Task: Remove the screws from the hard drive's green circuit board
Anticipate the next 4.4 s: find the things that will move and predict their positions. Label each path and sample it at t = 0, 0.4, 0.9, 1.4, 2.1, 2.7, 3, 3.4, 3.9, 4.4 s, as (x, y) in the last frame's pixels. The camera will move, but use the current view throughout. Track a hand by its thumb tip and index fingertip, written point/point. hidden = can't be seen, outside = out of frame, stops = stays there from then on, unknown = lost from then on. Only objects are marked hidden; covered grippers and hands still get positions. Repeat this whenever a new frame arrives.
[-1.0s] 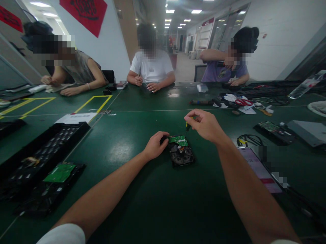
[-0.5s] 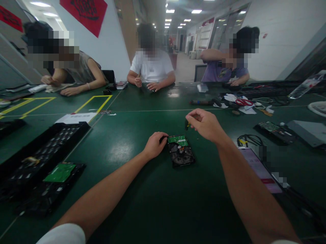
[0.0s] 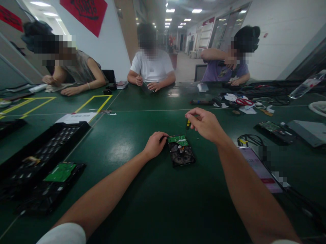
yellow and black screwdriver: (188, 124) (187, 123) (190, 125) (187, 123) (189, 125) (191, 122) (193, 123) (192, 126) (192, 128) (195, 129)
right hand: (187, 116)/(186, 117) (187, 117)/(186, 117) (187, 118)/(187, 120) (187, 117)/(186, 116) (184, 117)/(185, 119) (186, 123)/(187, 119) (190, 125)/(190, 122) (189, 128)/(189, 125) (186, 130)/(192, 128) (185, 133)/(191, 137)

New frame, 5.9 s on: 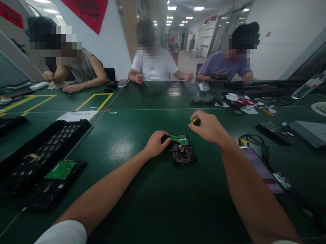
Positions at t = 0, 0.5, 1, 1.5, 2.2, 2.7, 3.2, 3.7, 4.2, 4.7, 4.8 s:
yellow and black screwdriver: (196, 121) (195, 122) (196, 122) (196, 123) (189, 124) (191, 126) (188, 123) stops
right hand: (190, 125)/(192, 121) (192, 124)/(192, 121) (193, 125)/(192, 122) (194, 126)/(191, 123) (189, 118)/(185, 119) (187, 118)/(189, 120) (188, 116)/(184, 116) (187, 117)/(188, 118) (189, 117)/(190, 119) (190, 115)/(187, 115) (190, 115)/(187, 116)

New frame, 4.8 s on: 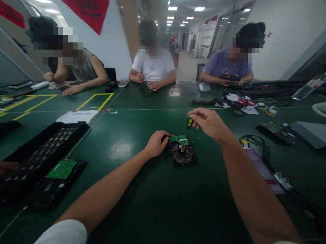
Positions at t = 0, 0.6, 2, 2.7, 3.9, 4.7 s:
right hand: (190, 116)/(188, 116) (190, 116)/(189, 118) (188, 119)/(191, 120) (188, 118)/(183, 119) (185, 121)/(186, 121) (189, 118)/(184, 116)

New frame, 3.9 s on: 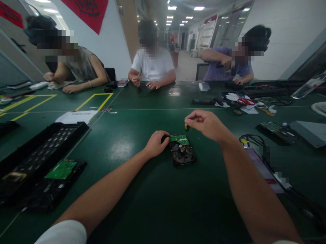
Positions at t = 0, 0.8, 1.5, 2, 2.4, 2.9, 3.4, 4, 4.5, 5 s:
yellow and black screwdriver: (187, 125) (188, 123) (189, 122) (190, 121) stops
right hand: (185, 121)/(186, 121) (189, 118)/(184, 116) (189, 118)/(190, 116) (191, 116)/(192, 113) (193, 118)/(191, 113) (192, 116)/(193, 113) stops

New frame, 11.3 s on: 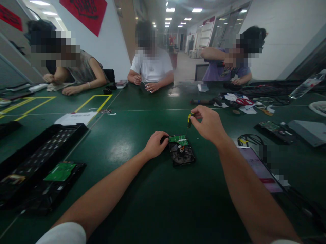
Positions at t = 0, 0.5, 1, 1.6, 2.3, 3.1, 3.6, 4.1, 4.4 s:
yellow and black screwdriver: (190, 120) (188, 120) (188, 122) (188, 122) (190, 120) (193, 117) (196, 113) (198, 113) (193, 111)
left hand: (167, 139)/(169, 137) (167, 139)/(169, 137) (167, 139)/(169, 136) (167, 139)/(169, 137) (168, 139)/(169, 137) (166, 138)/(169, 136) (217, 175)/(227, 166) unknown
right hand: (192, 118)/(191, 115) (192, 117)/(189, 114) (191, 118)/(189, 114) (189, 117)/(191, 115) (189, 121)/(189, 114) (190, 118)/(191, 113) (191, 115)/(192, 107) stops

